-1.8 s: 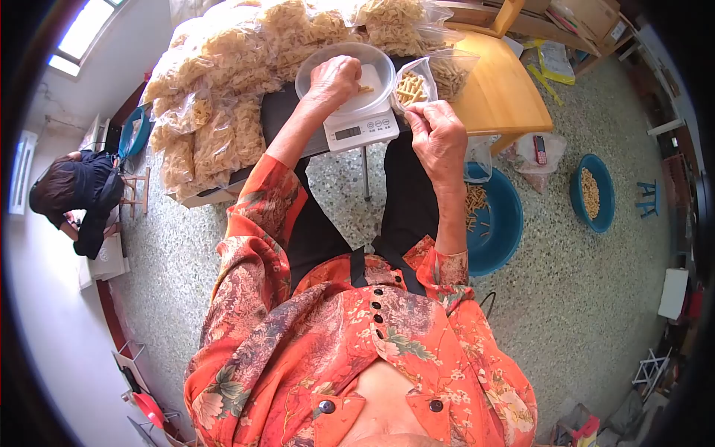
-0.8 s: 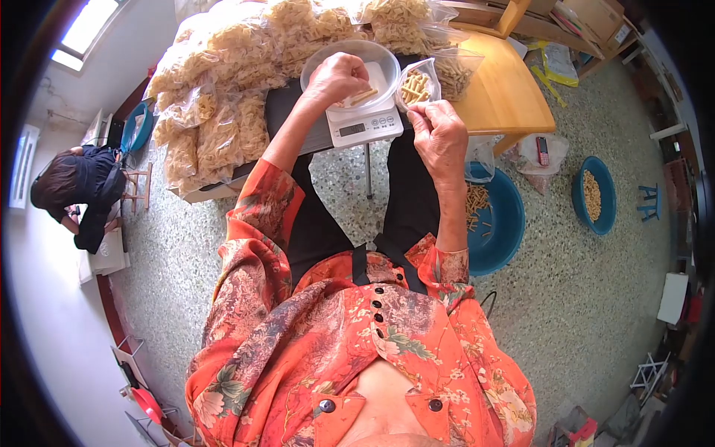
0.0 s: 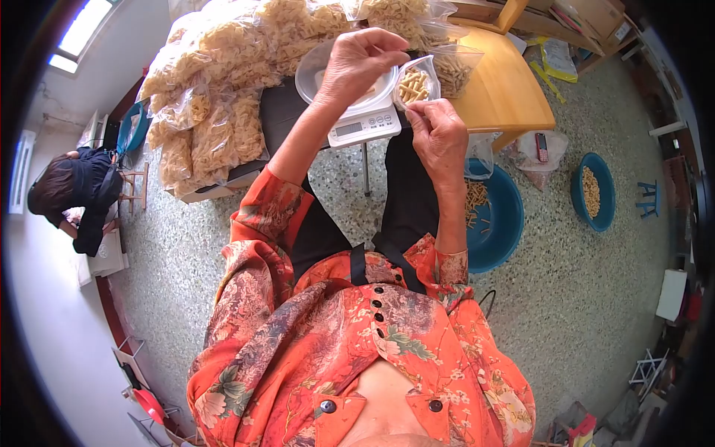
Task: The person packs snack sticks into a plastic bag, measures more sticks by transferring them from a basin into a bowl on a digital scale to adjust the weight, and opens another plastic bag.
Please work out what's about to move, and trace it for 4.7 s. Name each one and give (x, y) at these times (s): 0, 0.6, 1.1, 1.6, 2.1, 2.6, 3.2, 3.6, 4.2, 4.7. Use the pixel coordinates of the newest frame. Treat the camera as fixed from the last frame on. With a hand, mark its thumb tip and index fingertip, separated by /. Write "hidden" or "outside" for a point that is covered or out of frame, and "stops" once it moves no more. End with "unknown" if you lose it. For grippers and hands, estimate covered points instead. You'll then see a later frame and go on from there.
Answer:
pale yellow snack stick: hidden hidden hidden hidden hidden hidden (368, 87) (399, 67) hidden hidden
left hand: (404, 58)/(405, 50) (358, 88)/(358, 86) (357, 86)/(357, 85) (374, 56)/(377, 59) (418, 68)/(416, 59) (364, 84)/(361, 79) (366, 88)/(362, 83) (396, 68)/(396, 69) (397, 57)/(394, 50) (350, 72)/(350, 67)

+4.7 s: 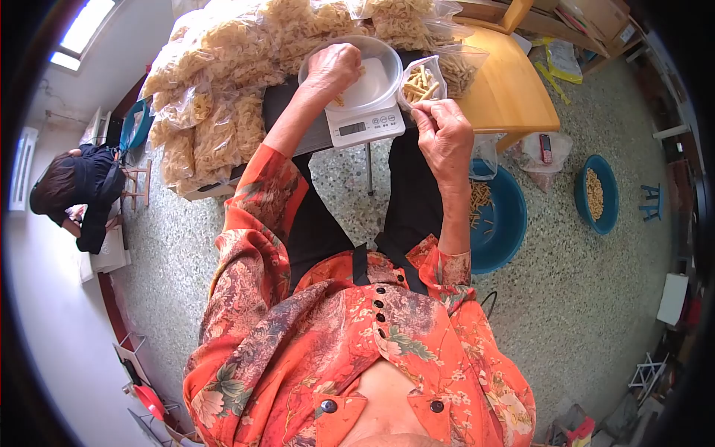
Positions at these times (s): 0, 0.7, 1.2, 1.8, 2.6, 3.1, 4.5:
left hand: (355, 71)/(354, 66) (357, 77)/(357, 75) (385, 57)/(388, 58) (404, 59)/(401, 55) (363, 84)/(361, 80) (385, 59)/(391, 64) (352, 69)/(349, 63)

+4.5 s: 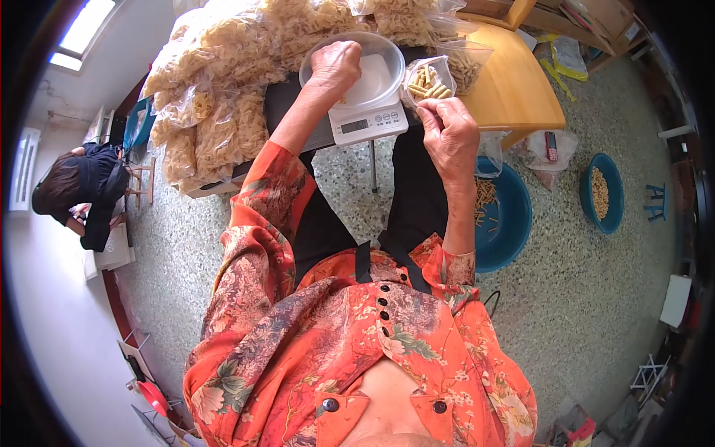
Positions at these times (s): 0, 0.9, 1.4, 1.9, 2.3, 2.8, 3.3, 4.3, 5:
small clear plastic bag of snack sticks: (428, 83) (429, 83) (431, 83) (422, 79) (414, 70) (414, 72) (420, 74) (427, 79) (425, 78)
left hand: (354, 65)/(351, 60) (386, 50)/(391, 54) (419, 64)/(423, 56) (333, 75)/(342, 67) (334, 82)/(344, 72) (353, 81)/(354, 72) (354, 71)/(351, 69) (414, 62)/(415, 54) (361, 70)/(361, 68)
right hand: (421, 110)/(425, 104) (421, 111)/(425, 106) (426, 108)/(429, 104) (423, 96)/(426, 91) (419, 79)/(422, 73) (416, 84)/(419, 78) (416, 93)/(418, 86) (417, 102)/(421, 96) (421, 102)/(424, 96)

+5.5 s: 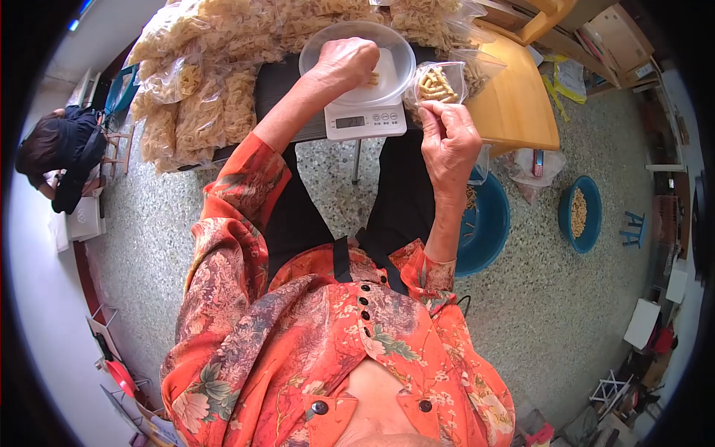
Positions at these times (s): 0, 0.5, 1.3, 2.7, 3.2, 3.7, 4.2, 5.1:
pale yellow snack stick: hidden hidden hidden (396, 52) (449, 78) hidden hidden hidden
pale yellow snack stick: hidden hidden hidden hidden hidden hidden (372, 85) (416, 53)
left hand: (362, 70)/(362, 68) (384, 50)/(385, 51) (425, 57)/(428, 49) (389, 51)/(391, 54) (438, 76)/(439, 72) (383, 57)/(382, 53) (364, 78)/(365, 78) (409, 50)/(412, 51)

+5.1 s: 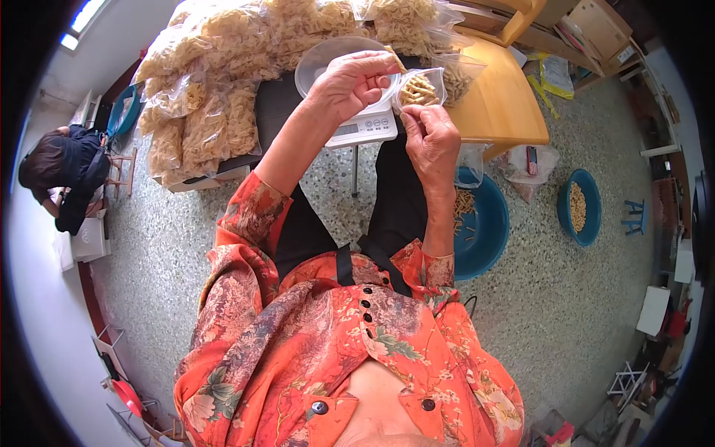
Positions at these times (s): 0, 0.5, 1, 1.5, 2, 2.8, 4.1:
small clear plastic bag of snack sticks: (419, 89) (421, 89) (420, 90) (422, 92) (424, 94) (412, 94) (472, 118)
pale yellow snack stick: hidden hidden (356, 101) (365, 86) (423, 75) hidden hidden
left hand: (389, 57)/(392, 58) (413, 69)/(414, 63) (345, 99)/(347, 93) (359, 87)/(358, 84) (419, 73)/(420, 71) (394, 71)/(405, 71) (490, 87)/(489, 84)

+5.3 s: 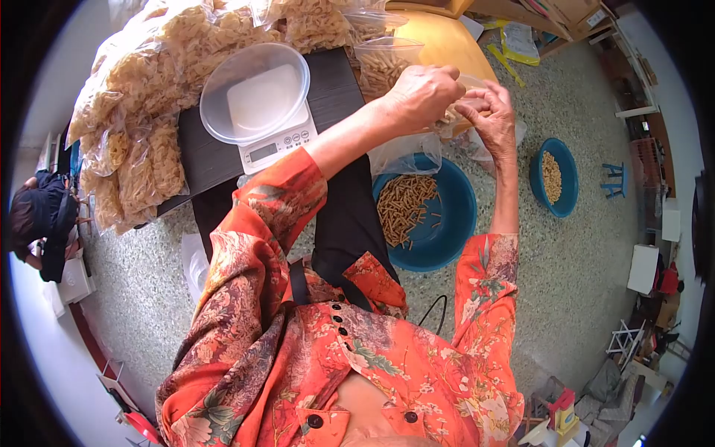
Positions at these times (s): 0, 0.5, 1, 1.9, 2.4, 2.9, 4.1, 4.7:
small clear plastic bag of snack sticks: (451, 112) (440, 105) (449, 97) outside outside (377, 3) hidden hidden
left hand: (448, 101)/(451, 98) (409, 170)/(414, 165) (176, 240)/(180, 242) (212, 298)/(215, 301) (218, 298)/(221, 302) (221, 295)/(223, 296) (200, 244)/(219, 251) (307, 221)/(308, 219)
right hand: (456, 105)/(469, 94) (462, 106)/(459, 98) (466, 76)/(466, 75) outside outside (386, 11)/outside (402, 190)/(404, 186) (395, 232)/(394, 232)

